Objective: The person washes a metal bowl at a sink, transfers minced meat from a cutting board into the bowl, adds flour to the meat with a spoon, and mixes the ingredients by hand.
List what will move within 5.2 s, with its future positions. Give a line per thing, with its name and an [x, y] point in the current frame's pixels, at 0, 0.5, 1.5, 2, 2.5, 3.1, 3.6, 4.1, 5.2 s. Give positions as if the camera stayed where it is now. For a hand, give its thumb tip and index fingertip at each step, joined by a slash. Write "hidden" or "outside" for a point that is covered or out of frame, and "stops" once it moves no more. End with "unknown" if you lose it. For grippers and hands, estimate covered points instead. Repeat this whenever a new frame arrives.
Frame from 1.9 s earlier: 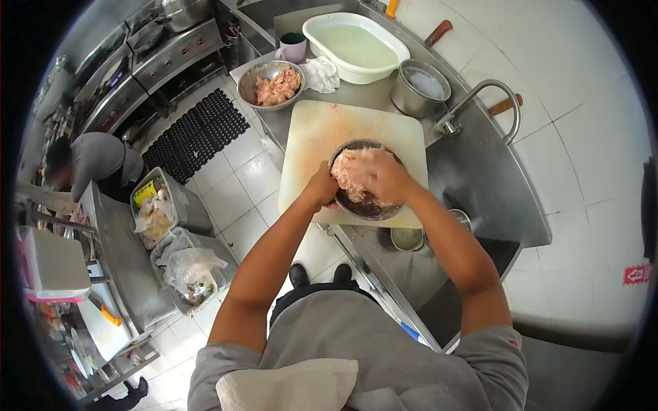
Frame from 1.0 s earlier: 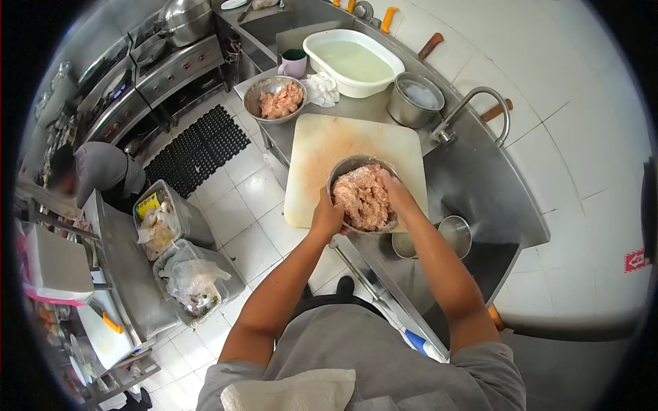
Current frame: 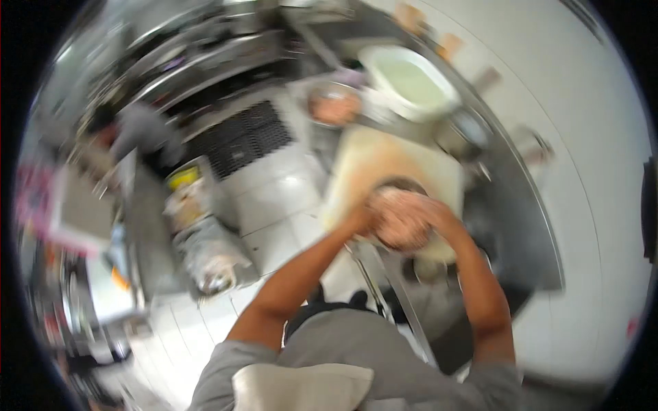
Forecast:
steel mixing bowl: [399, 214] [400, 215] [417, 194] [429, 215] [397, 203] [401, 194] [391, 198] [393, 201] [396, 190]
lump of minced meat: [399, 217] [401, 220] [415, 192] [425, 206] [534, 262] [450, 223] [391, 198] [392, 201] [394, 203]
left hand: [382, 214]/[380, 205] [377, 208]/[375, 194] [403, 210]/[391, 179] [414, 211]/[418, 179] [370, 210]/[360, 184] [376, 202]/[367, 178] [364, 200]/[353, 179] [369, 206]/[360, 186] [378, 206]/[356, 179]
right hand: [421, 202]/[406, 195] [376, 205]/[378, 205] [406, 204]/[410, 188] [405, 210]/[404, 190] [551, 244]/[549, 251] [463, 220]/[464, 215] [462, 168]/[453, 163] [399, 181]/[417, 168] [426, 183]/[418, 177]

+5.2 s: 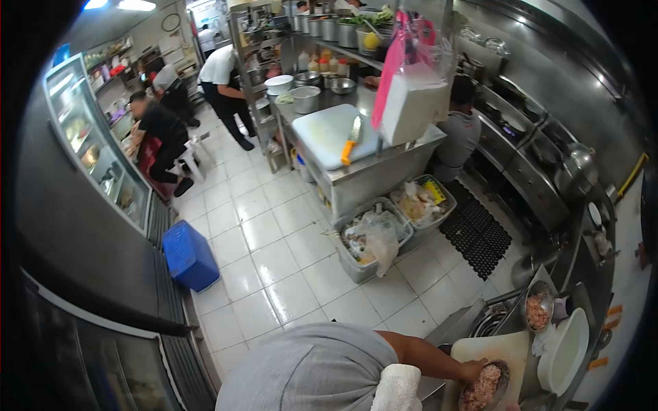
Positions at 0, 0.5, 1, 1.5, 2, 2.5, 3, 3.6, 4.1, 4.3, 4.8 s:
lump of minced meat: [481, 389] [482, 390] [482, 391] [483, 391] [481, 393] [488, 377] [491, 382] [487, 383] [480, 396] [481, 392] [488, 391]

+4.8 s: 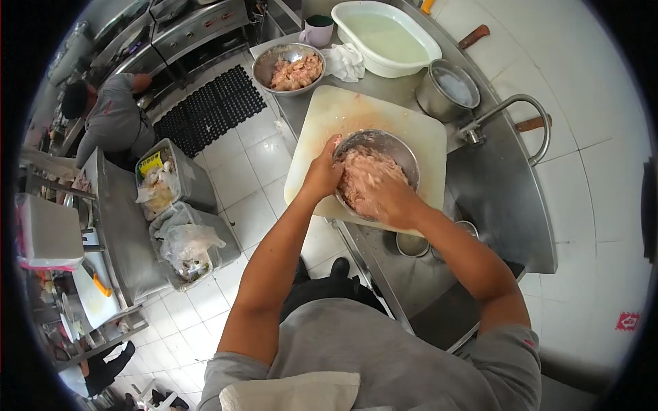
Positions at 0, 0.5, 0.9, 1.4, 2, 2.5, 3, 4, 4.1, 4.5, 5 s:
steel mixing bowl: [376, 175] [372, 168] [378, 174] [382, 181] [382, 174] [382, 179] [384, 178] [381, 177] [381, 178] [381, 176] [393, 182]
lump of minced meat: [370, 179] [365, 164] [376, 174] [374, 186] [381, 172] [374, 177] [378, 174] [372, 185] [375, 183] [376, 176] [380, 175]
left hand: [340, 163]/[339, 134] [358, 193]/[341, 171] [341, 173]/[330, 142] [351, 156]/[359, 139] [360, 190]/[342, 168] [349, 177]/[347, 157] [356, 158]/[356, 147] [349, 156]/[357, 135] [351, 155]/[361, 136] [356, 188]/[350, 172] [361, 182]/[359, 151]
right hand: [356, 202]/[357, 174] [379, 137]/[355, 143] [397, 136]/[395, 135] [363, 221]/[368, 190] [416, 146]/[400, 145] [376, 134]/[367, 141] [363, 209]/[373, 182] [361, 186]/[353, 170] [360, 217]/[354, 192] [368, 183]/[359, 183] [407, 165]/[409, 159]

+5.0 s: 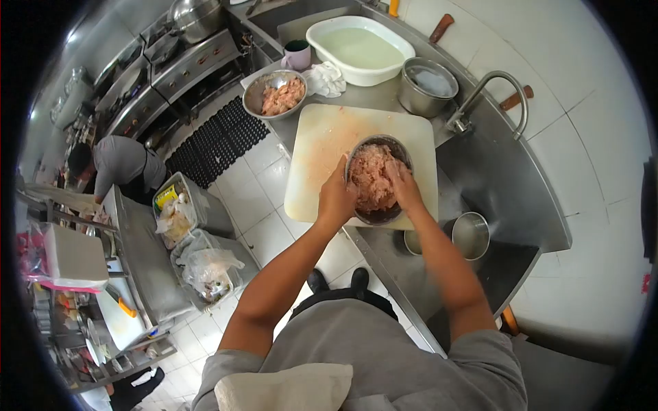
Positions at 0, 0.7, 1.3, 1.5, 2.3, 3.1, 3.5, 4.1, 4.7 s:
steel mixing bowl: [377, 180] [398, 176] [390, 179] [401, 180] [376, 176] [376, 173] [378, 176] [381, 184] [377, 184]
lump of minced meat: [373, 178] [389, 166] [381, 179] [385, 178] [515, 219] [378, 174] [378, 174] [375, 184] [375, 184]
left hand: [347, 185]/[342, 157] [368, 173]/[364, 144] [363, 186]/[353, 157] [374, 187]/[369, 152] [351, 180]/[335, 152] [347, 166]/[334, 150] [353, 181]/[347, 160] [355, 181]/[352, 161] [353, 186]/[352, 170]
right hand: [388, 162]/[394, 157] [437, 155]/[414, 147] [402, 169]/[413, 152] [403, 179]/[420, 162] [534, 212]/[532, 218] [414, 190]/[416, 180] [407, 157]/[410, 152] [369, 141]/[356, 147] [361, 212]/[361, 198]

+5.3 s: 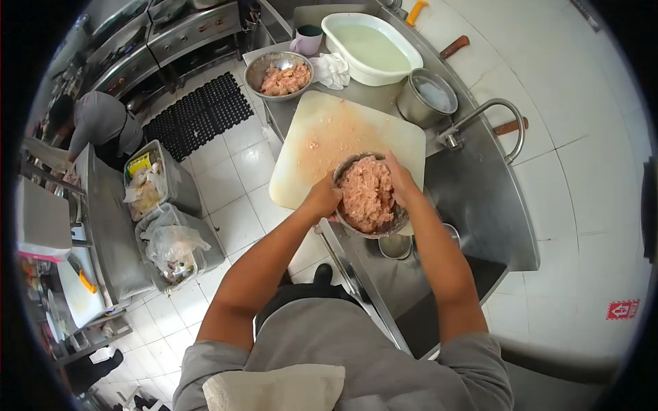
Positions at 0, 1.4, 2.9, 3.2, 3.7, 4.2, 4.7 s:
steel mixing bowl: [371, 195] [390, 188] [436, 185] [394, 171] [383, 170] [381, 162] [360, 174]
lump of minced meat: [367, 194] [376, 185] [389, 193] [462, 229] [424, 196] [380, 162] [360, 175]
left hand: [337, 186]/[340, 169] [364, 175]/[370, 148] [407, 185]/[432, 157] [369, 155]/[375, 129] [352, 171]/[349, 150] [348, 161]/[338, 141] [328, 176]/[319, 155]
right hand: [385, 152]/[375, 158] [400, 145]/[382, 147] [433, 184]/[419, 163] [493, 233]/[491, 218] [539, 229]/[533, 217] [433, 164]/[432, 144] [382, 157]/[389, 150]

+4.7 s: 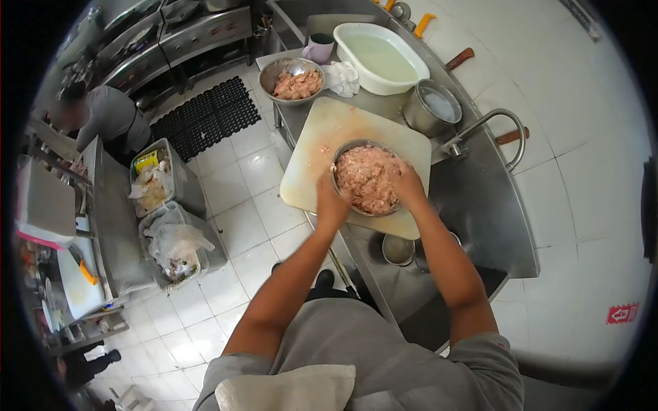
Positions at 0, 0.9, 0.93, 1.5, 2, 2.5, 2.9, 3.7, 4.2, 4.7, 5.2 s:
left hand: [338, 178]/[329, 158] [350, 166]/[350, 164] [352, 165]/[352, 163] [345, 184]/[333, 164] [349, 168]/[355, 163] [348, 190]/[337, 175] [342, 183]/[334, 161] [354, 162]/[358, 150] [343, 185]/[335, 161] [342, 168]/[350, 154] [347, 161]/[349, 152]
right hand: [389, 162]/[396, 156] [352, 211]/[353, 199] [351, 205]/[353, 194] [397, 152]/[391, 153] [356, 186]/[355, 170] [373, 159]/[359, 159] [394, 162]/[389, 163] [351, 210]/[361, 190] [400, 153]/[381, 155] [363, 141]/[353, 151] [356, 194]/[364, 179]

